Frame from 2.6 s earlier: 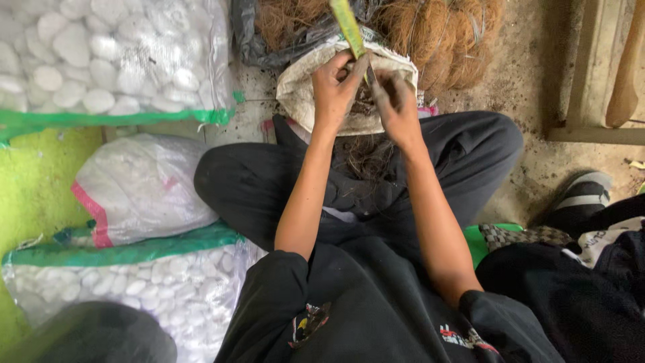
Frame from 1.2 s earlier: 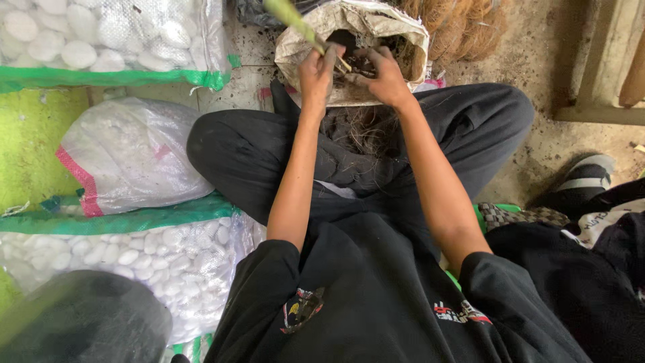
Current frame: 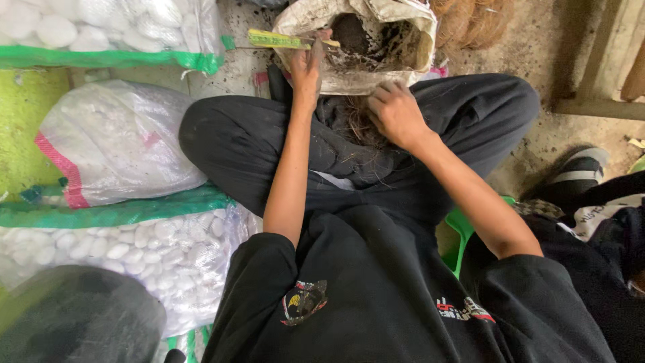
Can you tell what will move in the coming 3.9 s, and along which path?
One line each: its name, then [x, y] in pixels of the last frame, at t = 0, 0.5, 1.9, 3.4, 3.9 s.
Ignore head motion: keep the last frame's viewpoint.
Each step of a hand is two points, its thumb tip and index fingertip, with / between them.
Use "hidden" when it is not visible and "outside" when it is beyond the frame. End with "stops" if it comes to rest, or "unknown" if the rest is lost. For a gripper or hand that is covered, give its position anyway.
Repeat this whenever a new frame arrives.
green snake plant cutting: [286, 41] [286, 36] [333, 22] [312, 11] [301, 10]
dark soil ball: [349, 31] [347, 32] [353, 61] [352, 56] [370, 45]
left hand: [321, 29]/[330, 15] [320, 26]/[326, 14] [350, 52]/[351, 44] [338, 36]/[335, 25] [322, 26]/[330, 18]
right hand: [368, 114]/[370, 101] [345, 47]/[354, 27] [361, 29]/[354, 56] [363, 39]/[366, 24] [372, 47]/[380, 30]

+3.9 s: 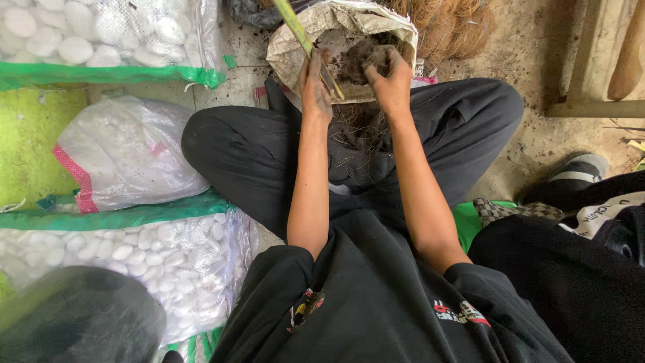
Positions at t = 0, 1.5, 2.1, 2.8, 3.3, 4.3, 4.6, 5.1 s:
green snake plant cutting: [299, 33] [317, 26] [311, 28] [320, 21] [355, 18] [286, 46] [280, 54] [283, 64]
dark soil ball: [363, 61] [355, 67] [353, 59] [354, 66] [341, 64] [352, 74] [342, 71] [339, 68]
left hand: [318, 46]/[326, 40] [347, 52]/[342, 34] [340, 34]/[340, 25] [355, 46]/[351, 39] [308, 50]/[316, 32] [330, 44]/[334, 55] [318, 46]/[317, 39] [321, 40]/[345, 38]
right hand: [367, 63]/[373, 48] [347, 80]/[351, 49] [345, 81]/[342, 48] [401, 24]/[356, 23] [349, 39]/[342, 60] [404, 21]/[361, 34] [356, 33]/[337, 76] [349, 52]/[348, 51]

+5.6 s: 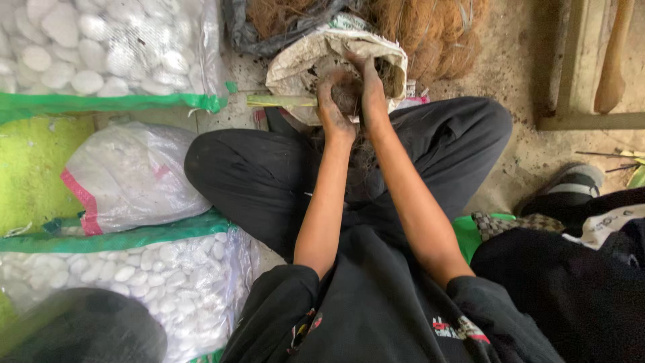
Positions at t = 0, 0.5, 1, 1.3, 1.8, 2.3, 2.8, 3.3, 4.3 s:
green snake plant cutting: [285, 101] [287, 105] [290, 86] [298, 103] [283, 91] [290, 93] [294, 99] [287, 101] [286, 109]
dark soil ball: [346, 95] [344, 95] [349, 95] [351, 96] [332, 96] [350, 97] [341, 99] [348, 96] [344, 100]
left hand: [326, 77]/[332, 71] [316, 73]/[331, 69] [332, 72]/[339, 67] [338, 79]/[325, 54] [316, 70]/[339, 60] [332, 76]/[336, 65] [331, 65]/[349, 64] [335, 80]/[335, 69] [318, 76]/[342, 77]
right hand: [370, 60]/[347, 55] [341, 86]/[344, 82] [371, 72]/[355, 49] [367, 58]/[338, 80] [347, 87]/[332, 80] [374, 63]/[358, 52] [345, 85]/[335, 80] [378, 60]/[349, 53] [370, 53]/[357, 45]

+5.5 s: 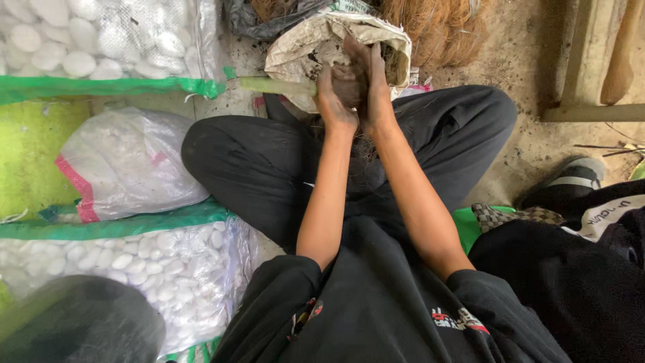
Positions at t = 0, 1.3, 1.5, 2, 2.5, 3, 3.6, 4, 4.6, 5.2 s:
green snake plant cutting: [282, 87] [295, 84] [298, 88] [289, 105] [295, 89] [289, 82] [289, 82] [286, 90] [292, 94] [294, 89]
dark soil ball: [348, 87] [344, 85] [345, 90] [349, 90] [350, 85] [354, 97] [350, 89] [358, 96] [345, 94] [351, 97]
left hand: [324, 67]/[337, 72] [327, 64]/[342, 59] [339, 65]/[356, 53] [337, 72]/[337, 43] [332, 70]/[315, 57] [332, 66]/[342, 76] [326, 68]/[333, 56] [336, 72]/[348, 76] [326, 70]/[355, 68] [339, 76]/[331, 61]
right hand: [380, 54]/[351, 45] [354, 60]/[352, 76] [352, 81]/[356, 38] [363, 53]/[343, 41] [356, 66]/[356, 84] [385, 58]/[368, 33] [350, 76]/[349, 71] [398, 63]/[365, 39] [348, 76]/[344, 74] [355, 71]/[337, 76]

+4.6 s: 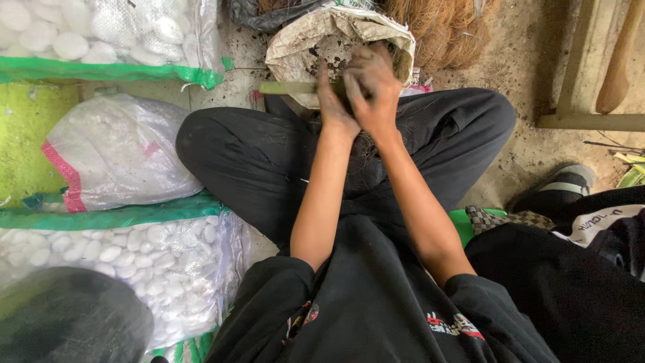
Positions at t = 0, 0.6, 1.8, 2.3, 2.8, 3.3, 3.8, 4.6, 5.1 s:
green snake plant cutting: [291, 88] [293, 83] [291, 96] [293, 130] [284, 131] [289, 112] [280, 120] [281, 45] [279, 64]
dark soil ball: [345, 91] [350, 94] [348, 101] [349, 126] [342, 128] [342, 128] [344, 129] [320, 93] [324, 107]
left hand: [326, 66]/[356, 65] [339, 72]/[331, 56] [332, 69]/[349, 65] [335, 107]/[338, 103] [328, 115]/[342, 111] [325, 112]/[316, 100] [330, 109]/[339, 107] [323, 67]/[299, 61] [321, 86]/[292, 78]
right hand: [348, 72]/[344, 70] [356, 68]/[338, 71] [357, 74]/[362, 87] [364, 98]/[346, 90] [350, 121]/[347, 96] [347, 121]/[343, 118] [355, 116]/[353, 93] [363, 113]/[360, 62] [338, 120]/[336, 111]

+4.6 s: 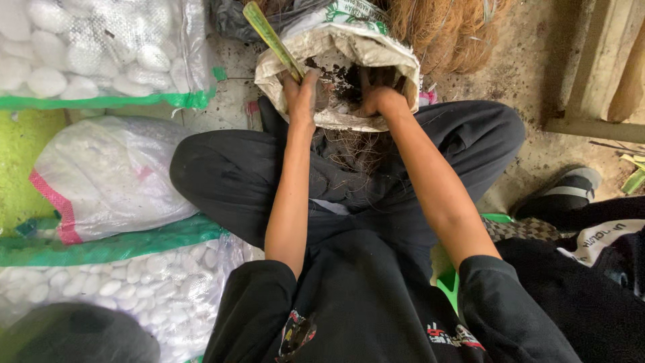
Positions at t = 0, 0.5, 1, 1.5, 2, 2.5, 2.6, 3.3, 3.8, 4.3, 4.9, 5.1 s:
green snake plant cutting: [275, 44] [273, 64] [244, 43] [236, 70] [261, 84] [257, 84] [261, 82] [253, 76] [256, 74] [254, 70] stops
dark soil ball: [317, 94] [322, 108] [304, 89] [297, 103] [314, 107] [314, 109] [316, 109] [312, 107] [314, 108] [317, 105] stops
left hand: [320, 68]/[294, 59] [319, 88]/[287, 77] [293, 56]/[284, 53] [292, 79]/[264, 77] [315, 85]/[300, 75] [312, 86]/[286, 79] [312, 86]/[292, 75] [306, 81]/[278, 74] [308, 80]/[280, 74] [308, 77]/[284, 73] [305, 79]/[296, 70] [304, 74]/[302, 67]
right hand: [362, 111]/[359, 57] [337, 119]/[334, 109] [323, 80]/[306, 53] [287, 74]/[265, 46] [334, 65]/[335, 38] [337, 90]/[339, 74] [342, 97]/[349, 79] [333, 92]/[343, 64] [361, 89]/[338, 91] [342, 62]/[339, 32] [327, 93]/[323, 63] [332, 90]/[341, 77]

